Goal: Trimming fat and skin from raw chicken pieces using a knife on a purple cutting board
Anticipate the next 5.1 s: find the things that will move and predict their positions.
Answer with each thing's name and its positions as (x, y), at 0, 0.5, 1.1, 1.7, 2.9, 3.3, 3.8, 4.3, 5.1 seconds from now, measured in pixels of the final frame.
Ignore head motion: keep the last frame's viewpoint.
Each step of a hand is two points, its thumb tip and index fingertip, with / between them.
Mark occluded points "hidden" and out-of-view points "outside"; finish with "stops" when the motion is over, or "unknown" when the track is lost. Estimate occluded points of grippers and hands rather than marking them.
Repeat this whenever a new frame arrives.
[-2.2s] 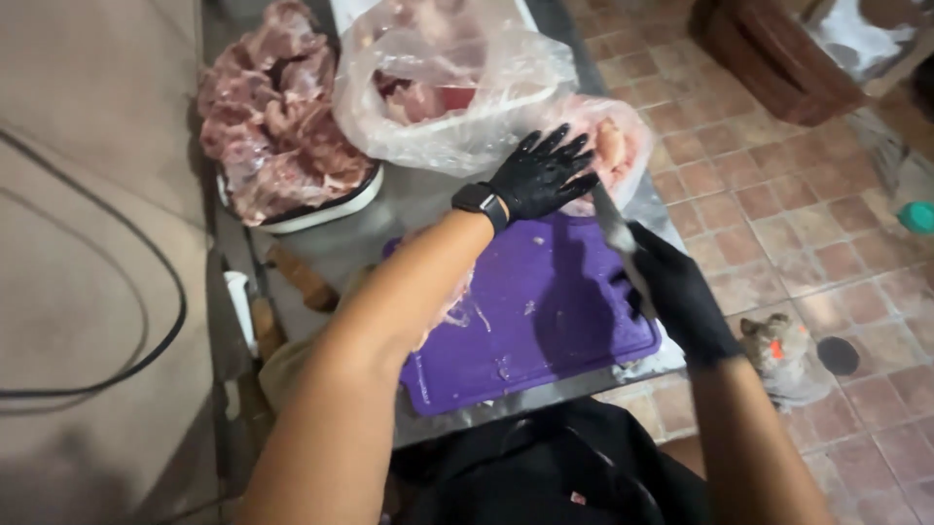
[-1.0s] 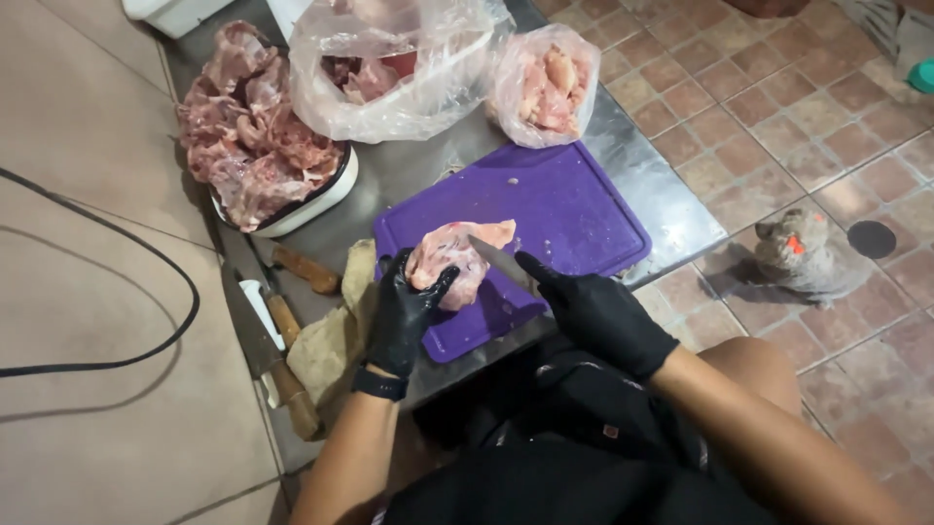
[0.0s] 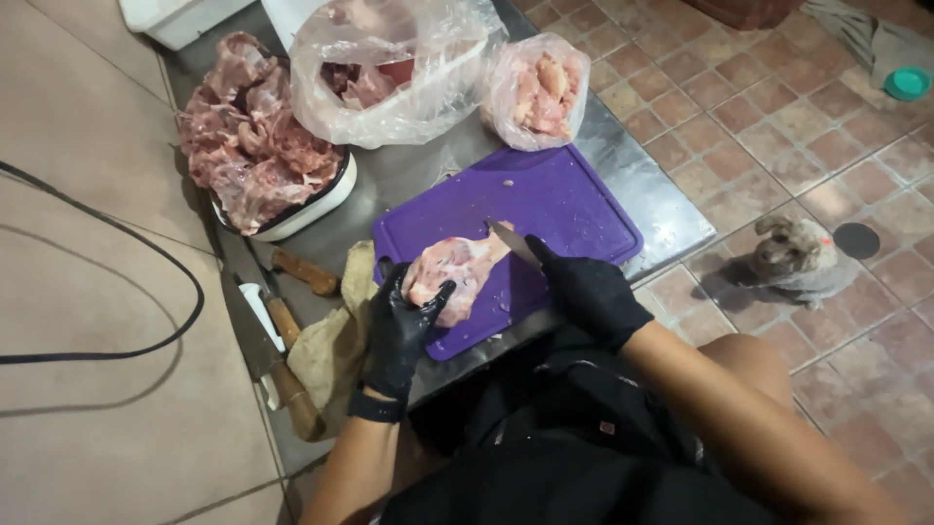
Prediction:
white-handled knife: (527, 252) (571, 234) (523, 294) (495, 281) (504, 287) (566, 253) (569, 245) (572, 257) (571, 149)
raw chicken piece: (454, 274) (460, 290) (467, 298) (461, 301) (196, 96) (240, 126) stops
small chicken scrap: hidden (533, 217) (533, 217) (533, 217) (533, 217) (533, 217) (533, 217) (533, 217) (523, 108)
flap of chicken skin: hidden hidden hidden (494, 272) (494, 272) (494, 272) (502, 263) (518, 149) hidden
left hand: (456, 286)/(423, 271) (466, 307)/(432, 276) (456, 325)/(448, 287) (457, 325)/(455, 290) (204, 115)/(156, 96) (339, 190)/(320, 161) (498, 276)/(502, 263) (530, 150)/(524, 132) (536, 116)/(526, 106)
right hand: (545, 275)/(532, 245) (588, 270)/(570, 234) (551, 324)/(537, 295) (524, 348)/(510, 284) (540, 331)/(514, 274) (593, 291)/(577, 247) (594, 265)/(582, 234) (593, 267)/(584, 246) (590, 170)/(584, 145)

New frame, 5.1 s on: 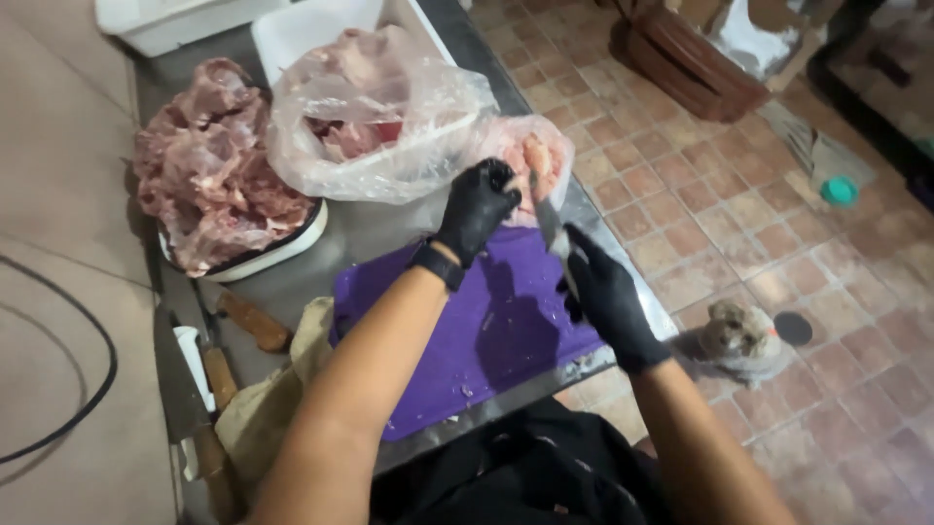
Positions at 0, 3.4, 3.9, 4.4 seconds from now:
white-handled knife: (553, 233) hidden (592, 271) (591, 273)
left hand: (522, 192)/(513, 180) (387, 53)/(392, 57) (399, 72)/(400, 75) (375, 61)/(374, 66)

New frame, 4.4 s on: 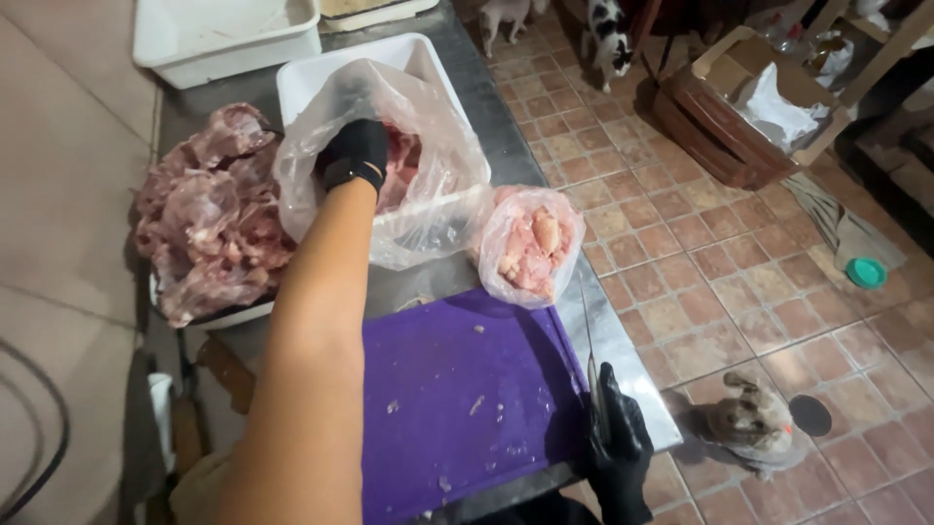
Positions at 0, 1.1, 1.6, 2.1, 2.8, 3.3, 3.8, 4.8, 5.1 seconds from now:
white-handled knife: (593, 372) (532, 468) (527, 432) (461, 441) (483, 458) (446, 458) (483, 505) (503, 445) (482, 472)
raw chicken piece with skin: (391, 163) (428, 385) (445, 383) (432, 375) (416, 399) (412, 401) (423, 380) (419, 416) (426, 411)
left hand: (391, 125)/(390, 129) (419, 370)/(405, 360) (440, 371)/(434, 360) (434, 388)/(427, 370) (411, 396)/(405, 411) (404, 414)/(413, 430) (420, 399)/(391, 382) (409, 417)/(407, 408) (416, 410)/(411, 402)
right hand: (600, 413)/(611, 379) (579, 503)/(543, 462) (551, 457)/(537, 416) (471, 468)/(475, 421) (495, 481)/(487, 441) (457, 466)/(451, 433) (498, 517)/(481, 471) (516, 491)/(516, 440) (500, 523)/(491, 464)

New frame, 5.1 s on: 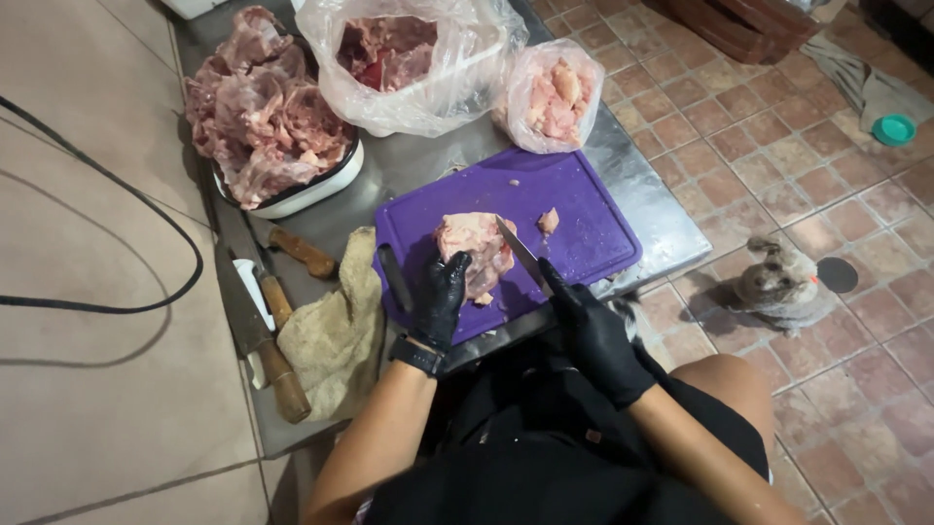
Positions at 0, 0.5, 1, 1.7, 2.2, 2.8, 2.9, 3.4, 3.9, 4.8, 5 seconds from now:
white-handled knife: (534, 271) (565, 205) (559, 233) (559, 233) (559, 233) (570, 218) (573, 213) (537, 259) (505, 271) (500, 276) (543, 214)
raw chicken piece with skin: (476, 249) (478, 243) (459, 261) (459, 261) (459, 261) (459, 261) (467, 251) (479, 237) stops
left hand: (466, 251)/(460, 252) (482, 248)/(438, 223) (545, 152)/(543, 143) (451, 205)/(454, 185) (360, 272)/(365, 258) (430, 268)/(419, 259) (456, 248)/(444, 250) (479, 245)/(467, 240) (478, 258)/(473, 249) (510, 252)/(501, 234) (511, 256)/(504, 235)
right hand: (554, 312)/(541, 264) (588, 258)/(569, 209) (458, 316)/(498, 250) (480, 331)/(500, 270) (476, 348)/(466, 304) (575, 249)/(592, 218) (579, 240)/(594, 212) (558, 310)/(545, 263) (519, 318)/(511, 281) (514, 294)/(506, 261) (556, 233)/(550, 201)

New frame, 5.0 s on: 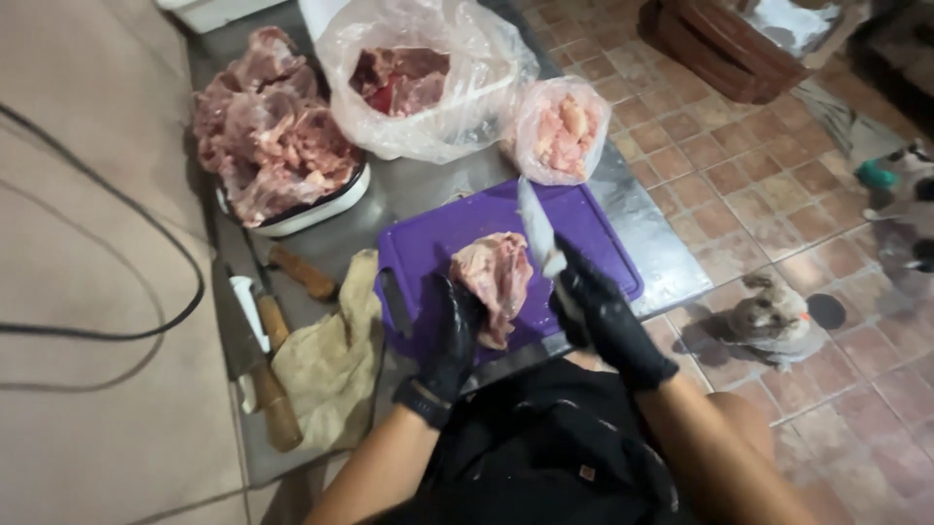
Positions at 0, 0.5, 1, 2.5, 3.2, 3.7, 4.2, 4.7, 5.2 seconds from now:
white-handled knife: (550, 258) (569, 251) (595, 283) (518, 256) (515, 301) (512, 329) (542, 356) (488, 274) (496, 323)
raw chicken piece with skin: (495, 280) (498, 288) (504, 268) (510, 248) (511, 250) (509, 256) (501, 261) (498, 245) (502, 254)
strip of chicken skin: hidden hidden hidden hidden (485, 258) (479, 254) (462, 266) (472, 258) (473, 244)
left hand: (516, 297)/(509, 275) (510, 307)/(520, 299) (515, 276)/(493, 250) (496, 273)/(495, 244) (493, 268)/(489, 249) (488, 265)/(484, 247) (465, 270)/(465, 251) (481, 259)/(473, 257) (484, 256)/(475, 247)
right hand: (562, 276)/(556, 244) (587, 277)/(584, 246) (612, 309)/(609, 280) (536, 290)/(526, 260) (531, 323)/(520, 284) (519, 370)/(518, 322) (571, 389)/(559, 364) (495, 308)/(488, 272) (500, 325)/(492, 296)

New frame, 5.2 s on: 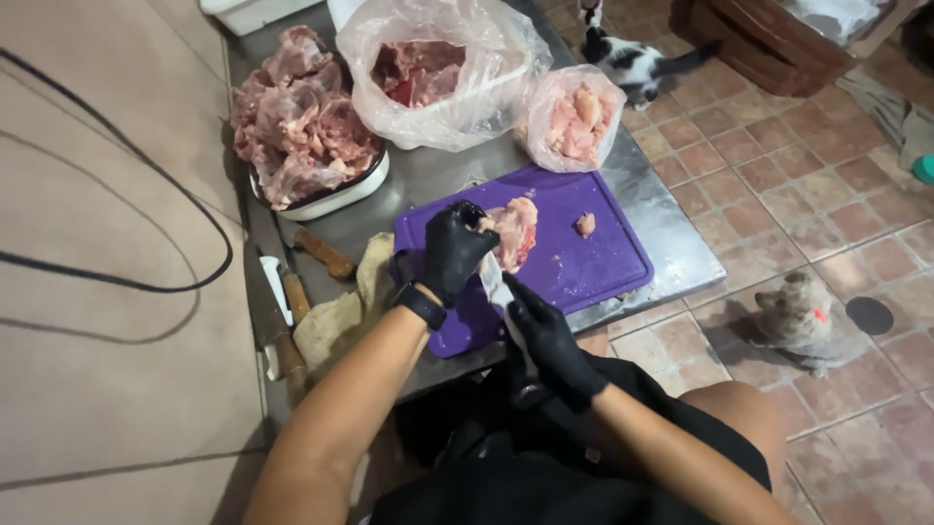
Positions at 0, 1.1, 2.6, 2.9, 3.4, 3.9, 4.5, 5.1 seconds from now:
white-handled knife: (501, 296) (574, 300) (602, 293) (583, 286) (548, 280) (535, 272) (517, 242) (547, 315)
raw chicken piece with skin: (511, 233) (508, 233) (502, 222) (524, 245) (537, 246) (538, 242) (540, 235) (534, 242)
strip of chicken skin: (485, 225) (594, 105) hidden hidden hidden hidden hidden hidden
left hand: (494, 236)/(486, 227) (590, 100)/(596, 92) (498, 236)/(498, 196) (509, 249)/(490, 208) (511, 248)/(501, 227) (512, 252)/(501, 236) (509, 248)/(503, 238) (517, 242)/(494, 224)
right hand: (506, 300)/(499, 273) (595, 313)/(580, 282) (619, 317)/(616, 280) (597, 307)/(596, 276) (560, 305)/(562, 273) (542, 297)/(537, 257) (529, 267)/(523, 235) (561, 337)/(555, 303)

